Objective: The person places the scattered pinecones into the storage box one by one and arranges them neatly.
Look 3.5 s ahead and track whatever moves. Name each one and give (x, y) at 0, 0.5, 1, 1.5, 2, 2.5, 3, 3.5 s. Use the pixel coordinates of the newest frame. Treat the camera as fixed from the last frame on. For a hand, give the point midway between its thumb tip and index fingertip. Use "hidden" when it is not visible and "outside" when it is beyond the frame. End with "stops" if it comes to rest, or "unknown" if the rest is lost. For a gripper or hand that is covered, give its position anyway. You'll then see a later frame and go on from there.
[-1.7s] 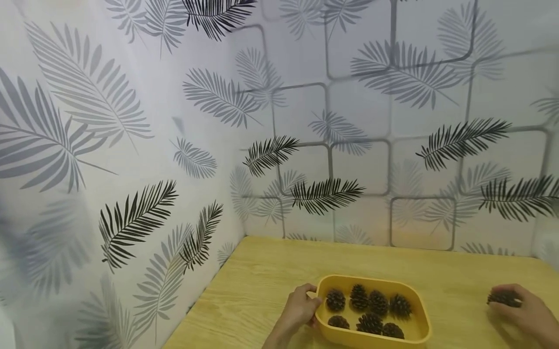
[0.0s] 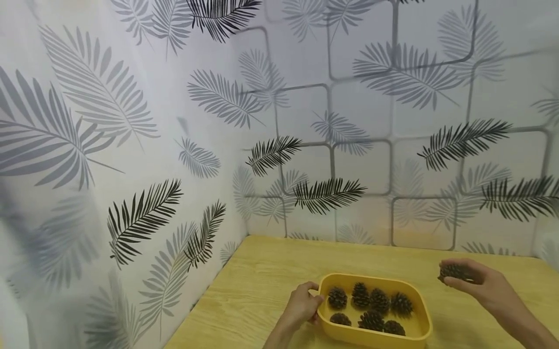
brown pinecone: (453, 272) (442, 274) (429, 285) (419, 297) (412, 306) (413, 315) (412, 322) hidden
right hand: (429, 262) (419, 265) (407, 275) (397, 288) (391, 298) (392, 308) (393, 309) unknown

